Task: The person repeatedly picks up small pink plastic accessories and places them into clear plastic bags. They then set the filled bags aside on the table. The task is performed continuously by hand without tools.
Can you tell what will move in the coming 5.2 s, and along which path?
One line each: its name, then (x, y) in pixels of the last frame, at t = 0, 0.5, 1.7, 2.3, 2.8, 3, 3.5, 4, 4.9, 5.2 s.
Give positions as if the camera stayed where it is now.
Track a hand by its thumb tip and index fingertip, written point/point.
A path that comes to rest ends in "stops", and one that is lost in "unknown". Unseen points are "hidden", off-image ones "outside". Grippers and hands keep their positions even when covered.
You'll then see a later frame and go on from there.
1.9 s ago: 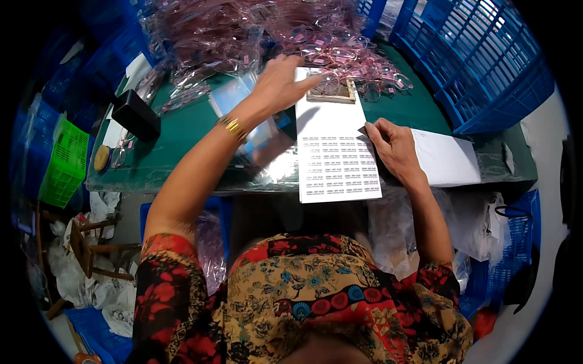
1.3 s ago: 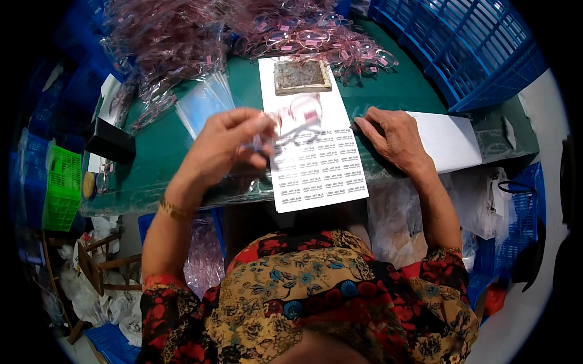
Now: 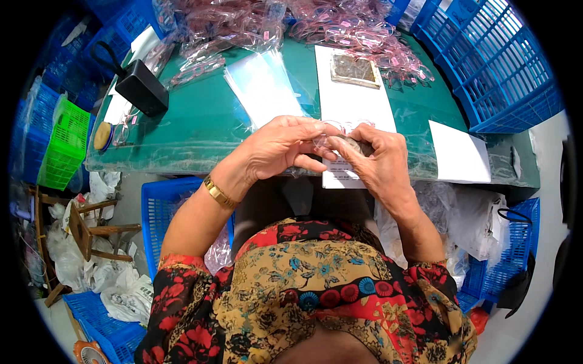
small dark hand stamp: (357, 147) (360, 148) (360, 143) (393, 100) (348, 69) (348, 68) (373, 94) (392, 104) stops
pink-framed eyeglasses: (335, 136) (337, 136) (336, 136) (350, 134) (346, 139) (348, 138) (350, 133) (346, 98) (351, 93) (351, 93)
left hand: (321, 123)/(338, 133) (322, 122)/(339, 133) (321, 122)/(337, 132) (323, 135)/(332, 132) (330, 140)/(332, 141) (330, 137)/(332, 139) (327, 132)/(327, 136) (280, 85)/(283, 91) (250, 85)/(222, 98) (244, 93)/(229, 99)
right hand: (336, 143)/(351, 145) (340, 144)/(356, 147) (342, 143)/(358, 143) (376, 97)/(376, 99) (340, 82)/(341, 57) (336, 84)/(339, 57) (354, 98)/(348, 91) (367, 105)/(365, 112) (369, 102)/(366, 107) (371, 101)/(368, 108)

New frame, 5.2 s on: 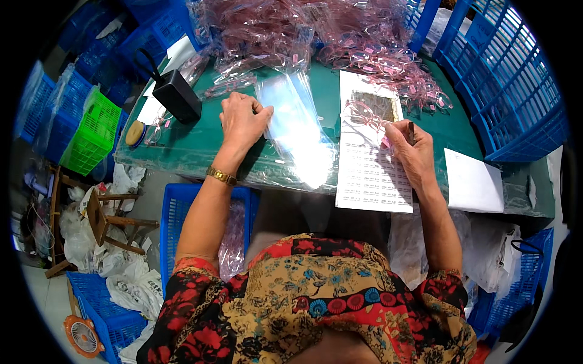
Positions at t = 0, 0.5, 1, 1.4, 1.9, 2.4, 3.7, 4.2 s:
small dark hand stamp: (411, 133) (412, 134) (399, 146) (392, 174) (371, 201) (378, 189) hidden hidden
pink-framed eyeglasses: (371, 120) (371, 122) (358, 132) (345, 137) (331, 150) (331, 152) (305, 163) (286, 173)
clear plastic bag: (290, 118) (290, 120) (273, 87) (256, 108) (267, 115) (296, 96) (312, 169) (294, 180)
left hand: (273, 112)/(258, 116) (272, 112)/(256, 118) (246, 93)/(245, 112) (250, 101)/(268, 111) (258, 104)/(284, 108) (302, 114)/(329, 118) (268, 107)/(301, 114) (260, 114)/(285, 131)
right hand: (388, 128)/(386, 135) (390, 128)/(388, 135) (376, 141)/(373, 142) (365, 161)/(366, 152) (348, 183)/(352, 167) (349, 173)/(365, 142) (334, 204)/(314, 188) (326, 216)/(298, 195)

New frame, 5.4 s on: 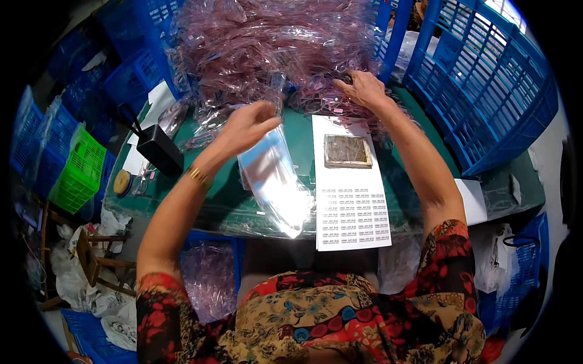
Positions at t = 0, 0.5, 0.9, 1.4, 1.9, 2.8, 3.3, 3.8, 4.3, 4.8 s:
small dark hand stamp: (347, 79) (349, 99) (351, 116) (370, 150) (386, 187) (335, 234) (336, 232) (335, 232) (335, 232) (367, 208)
pink-framed eyeglasses: hidden (317, 104) (303, 116) (290, 199) (321, 231) (309, 234) (308, 233) (308, 233) (310, 231) (318, 223)
left hand: (277, 123)/(273, 112) (308, 105)/(300, 98) (292, 105)/(288, 109) (287, 193)/(293, 195) (315, 230)/(320, 231) (308, 224)/(324, 229) (305, 222)/(322, 226) (306, 222)/(322, 227) (304, 227)/(321, 224) (301, 234)/(317, 224)
right hand: (336, 82)/(346, 76) (340, 99)/(336, 93) (344, 116)/(337, 105) (380, 149)/(384, 152) (374, 185)/(386, 184) (319, 240)/(333, 229) (318, 238)/(333, 229) (321, 236)/(336, 228) (322, 235)/(336, 228) (339, 213)/(350, 198)

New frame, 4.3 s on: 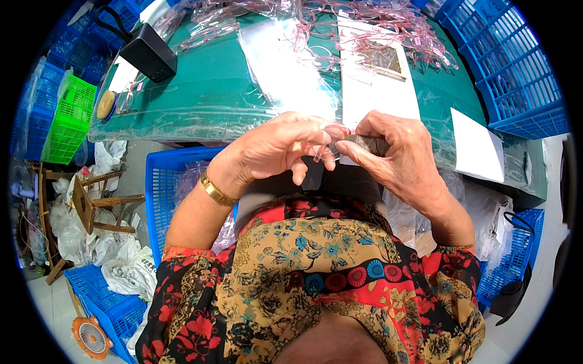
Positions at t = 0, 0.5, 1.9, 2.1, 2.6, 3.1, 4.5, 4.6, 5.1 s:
small dark hand stamp: (366, 145) (406, 122) (417, 107) (417, 106) (416, 96) (409, 142) (378, 155) stops
pink-framed eyeglasses: (334, 140) (345, 131) (371, 91) (370, 90) (368, 77) (363, 92) (327, 98) stops
clear plastic bag: hidden hidden (277, 69) (265, 53) (248, 48) (240, 52) (270, 44) (271, 44) (306, 58)
left hand: (328, 133)/(347, 134) (323, 142)/(341, 133) (258, 59)/(238, 67) (249, 55)/(236, 68) (236, 42)/(230, 68) (234, 58)/(262, 65) (272, 59)/(310, 56) (271, 59)/(309, 55) (311, 79)/(336, 83)
right hand: (349, 146)/(366, 140) (373, 121)/(387, 107) (397, 102)/(392, 104) (396, 102)/(391, 104) (394, 90)/(389, 96) (382, 127)/(388, 116) (351, 140)/(363, 108) (352, 138)/(364, 103) (360, 134)/(370, 92)

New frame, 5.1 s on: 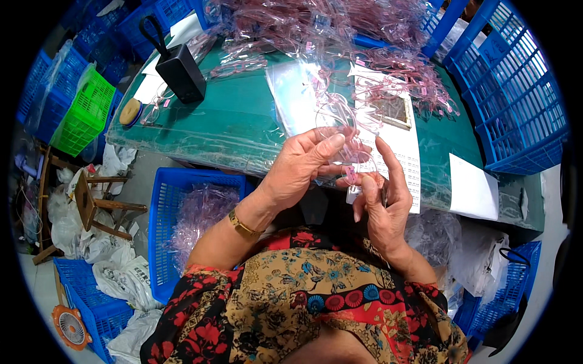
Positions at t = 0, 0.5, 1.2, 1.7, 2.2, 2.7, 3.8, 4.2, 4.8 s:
small dark hand stamp: (383, 194) (374, 187) (375, 195) (367, 222) (334, 240) (412, 156) (407, 148) (412, 144) (371, 163)
pink-framed eyeglasses: (343, 141) (338, 138) (340, 152) (311, 171) (271, 205) hidden hidden hidden hidden
clear plastic bag: (326, 105) (325, 115) (337, 145) (315, 181) (273, 210) hidden hidden hidden hidden
pink-framed eyeglasses: hidden hidden hidden (353, 113) (353, 113) (353, 113) (348, 154) (347, 152) (341, 156)
left hand: (330, 127)/(350, 130) (334, 130)/(347, 127) (359, 171)/(368, 164) (282, 115)/(297, 120) (229, 136)/(242, 154) (193, 183)/(186, 183) (337, 146)/(345, 159) (341, 143)/(345, 156) (346, 146)/(346, 162)
right hand: (367, 177)/(378, 141) (354, 170)/(371, 135) (359, 175)/(380, 139) (348, 208)/(331, 187) (308, 246)/(300, 202) (402, 147)/(409, 153) (386, 142)/(398, 148) (388, 138)/(398, 148) (351, 166)/(362, 161)

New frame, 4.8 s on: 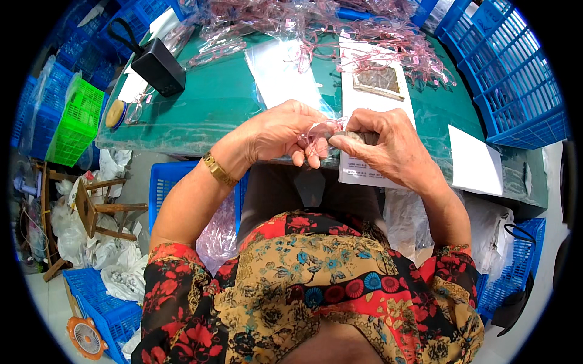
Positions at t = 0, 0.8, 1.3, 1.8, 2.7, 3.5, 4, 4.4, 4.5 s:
small dark hand stamp: (363, 138) (363, 140) (361, 141) (378, 122) (379, 126) (416, 111) (413, 113) (396, 133) (398, 144)
pink-framed eyeglasses: (328, 133) (327, 133) (330, 131) (333, 131) (338, 133) (373, 100) (369, 103) (349, 102) (355, 105)
clear plastic bag: hidden hidden hidden hidden (282, 83) (271, 76) (262, 70) (248, 60) (237, 59)
left hand: (334, 121)/(336, 139) (333, 120)/(335, 138) (332, 120)/(336, 134) (327, 117)/(338, 137) (316, 131)/(321, 121) (255, 76)/(246, 87) (246, 67)/(242, 90) (238, 75)/(248, 90) (245, 75)/(261, 83)
right hand: (341, 143)/(353, 137) (341, 142)/(358, 141) (341, 142)/(363, 133) (360, 124)/(361, 108) (361, 132)/(357, 130) (398, 108)/(391, 108) (395, 110)/(390, 111) (374, 124)/(377, 121) (374, 133)/(379, 127)

